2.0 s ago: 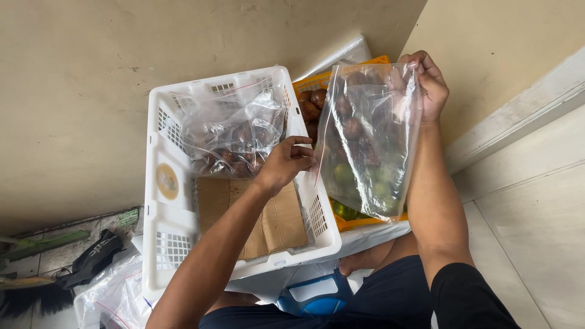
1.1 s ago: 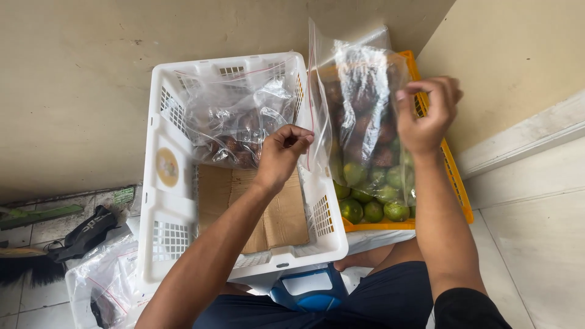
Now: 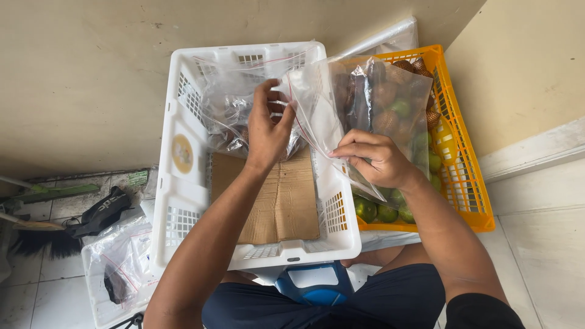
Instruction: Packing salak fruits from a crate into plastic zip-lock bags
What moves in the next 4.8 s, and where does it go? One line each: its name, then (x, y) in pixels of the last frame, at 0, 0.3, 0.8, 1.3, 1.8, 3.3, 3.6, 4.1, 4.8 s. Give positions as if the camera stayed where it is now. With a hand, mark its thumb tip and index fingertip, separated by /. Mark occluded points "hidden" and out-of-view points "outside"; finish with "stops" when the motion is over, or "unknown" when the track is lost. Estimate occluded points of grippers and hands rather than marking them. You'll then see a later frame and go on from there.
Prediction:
clear plastic zip-lock bag: (366, 114) (365, 116) (354, 108) (348, 103) (347, 102) (326, 85) (342, 83) (335, 99) (344, 99)
left hand: (290, 102)/(277, 79) (289, 99)/(292, 74) (271, 89)/(270, 78) (266, 89)/(266, 84) (268, 94)/(274, 82) (240, 78)/(242, 75) (265, 84)/(264, 85) (262, 86)/(260, 97) (275, 92)/(276, 95)
right hand: (342, 151)/(332, 154) (340, 155)/(328, 161) (342, 148)/(335, 144) (366, 121)/(360, 118) (374, 116)/(366, 113) (393, 103)/(397, 102) (421, 92)/(424, 88) (410, 103)/(406, 96) (416, 103)/(414, 105)

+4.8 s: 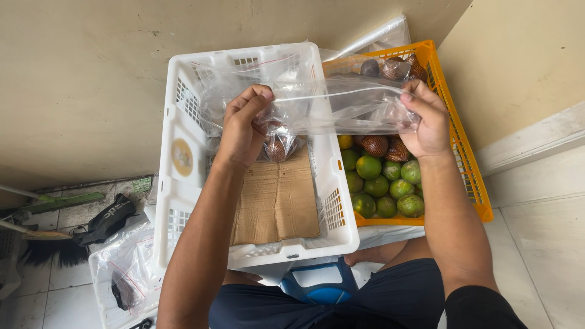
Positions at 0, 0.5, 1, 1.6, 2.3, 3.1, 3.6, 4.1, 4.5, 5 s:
clear plastic zip-lock bag: (336, 97) (328, 97) (330, 98) (336, 92) (343, 86) (331, 77) (321, 75) (343, 88) (348, 87) (329, 88)
left hand: (268, 93)/(269, 96) (254, 89)/(254, 101) (257, 91)/(259, 103) (268, 125)/(269, 86) (266, 97)/(265, 90) (239, 87)/(237, 81) (241, 90)/(237, 81) (270, 92)/(268, 103) (275, 96)/(267, 95) (246, 88)/(246, 89)
right hand: (407, 98)/(406, 100) (402, 93)/(397, 108) (406, 94)/(401, 111) (399, 114)/(397, 79) (406, 101)/(415, 70) (417, 85)/(418, 75) (400, 87)/(412, 87) (422, 83)/(415, 77) (443, 87)/(428, 77) (383, 119)/(396, 78)

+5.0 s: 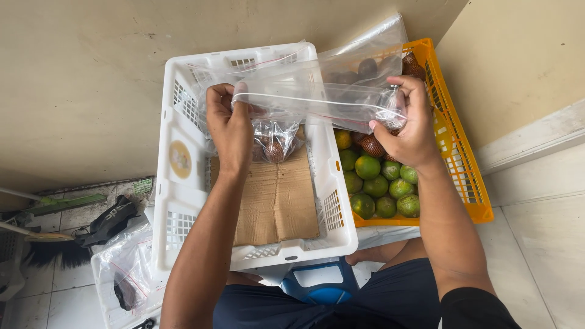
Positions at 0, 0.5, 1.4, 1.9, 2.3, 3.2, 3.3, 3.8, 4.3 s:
clear plastic zip-lock bag: (324, 90) (320, 86) (327, 77) (333, 88) (341, 104) (340, 74) (338, 69) (336, 93) (359, 105)
left hand: (240, 90)/(240, 92) (240, 87)/(234, 83) (241, 88)/(234, 82) (255, 103)/(254, 105) (268, 102)/(266, 108) (249, 105)/(247, 84) (247, 106)/(244, 86) (272, 115)/(271, 104) (291, 99)/(297, 113)
right hand: (380, 121)/(392, 79) (402, 88)/(397, 86) (401, 87)/(417, 80) (411, 86)/(409, 72) (424, 86)/(418, 86) (419, 81)/(423, 70) (418, 82)/(425, 74) (411, 81)/(413, 76) (429, 83)/(428, 95)

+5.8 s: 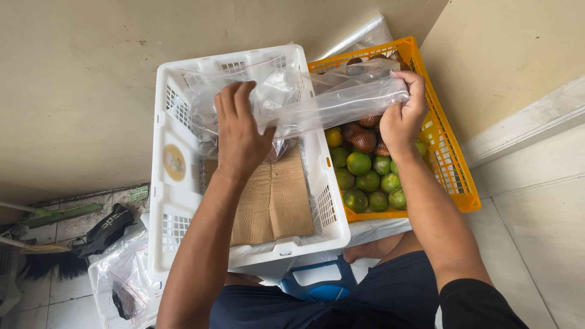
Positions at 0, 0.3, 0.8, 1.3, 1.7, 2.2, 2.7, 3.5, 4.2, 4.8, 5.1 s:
clear plastic zip-lock bag: (336, 101) (329, 106) (317, 110) (318, 110) (334, 94) (308, 78) (321, 97) (326, 103) (313, 111) (297, 121) (278, 127)
left hand: (269, 123)/(258, 86) (326, 144)/(338, 138) (294, 137)/(289, 92) (308, 139)/(304, 103) (287, 125)/(261, 96) (236, 99)/(231, 90) (257, 103)/(255, 110) (275, 113)/(257, 101) (321, 140)/(332, 127) (280, 157)/(264, 127) (254, 148)/(255, 140)
right hand: (406, 87)/(396, 77) (397, 88)/(387, 80) (363, 104)/(361, 92) (364, 96)/(371, 91) (402, 82)/(405, 81) (380, 87)/(389, 77) (393, 90)/(394, 77) (380, 103)/(385, 79) (372, 105)/(369, 94) (338, 122)/(346, 113) (295, 133)/(291, 125)

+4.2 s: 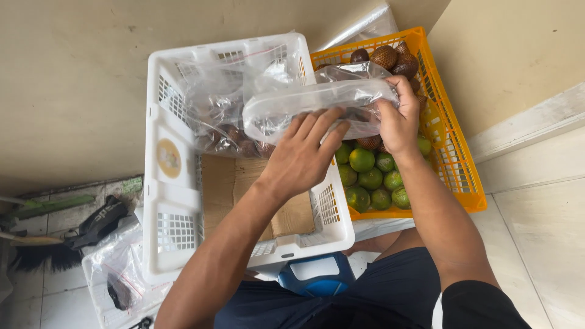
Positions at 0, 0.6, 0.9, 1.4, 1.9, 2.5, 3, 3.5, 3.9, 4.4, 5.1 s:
clear plastic zip-lock bag: (322, 103) (304, 114) (283, 119) (278, 206) (278, 199) (277, 202) (275, 204) stops
left hand: (331, 137)/(344, 123) (284, 151)/(267, 119) (256, 141)/(257, 132) (271, 195)/(271, 183) (280, 166)/(274, 162) (302, 183)/(305, 172) (289, 180)/(297, 170) stops
right hand: (383, 98)/(382, 86) (349, 117)/(359, 108) (301, 127)/(297, 118) (278, 229)/(289, 204) (349, 129)/(340, 112) (375, 104)/(381, 93) (375, 106)/(374, 93) (380, 99)/(379, 94) (388, 96)/(385, 89) (386, 98)/(383, 90) (408, 97)/(407, 93)

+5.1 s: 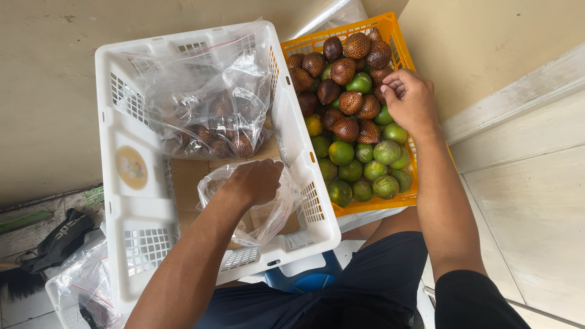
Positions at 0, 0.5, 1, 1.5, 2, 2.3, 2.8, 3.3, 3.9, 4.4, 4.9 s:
brown scaly salak fruit: (381, 93) (381, 93) (387, 93) (385, 93) (390, 77) (375, 90) (374, 88) (377, 86) (376, 86) (252, 211) (255, 222)
left hand: (275, 184)/(276, 173) (275, 184)/(275, 174) (276, 185)/(274, 175) (274, 183)/(274, 174) (274, 184)/(274, 175) (272, 181)/(268, 172) (273, 182)/(270, 172) (274, 183)/(270, 173) (235, 175)/(222, 164) (236, 160)/(231, 155) (234, 159)/(232, 158)
right hand: (385, 87)/(384, 83) (384, 104)/(378, 94) (391, 98)/(386, 77) (388, 112)/(390, 89) (379, 88)/(407, 58) (366, 101)/(382, 72) (363, 95)/(376, 73) (368, 90)/(377, 73) (370, 91)/(382, 72) (262, 214)/(249, 203) (245, 206)/(241, 201)

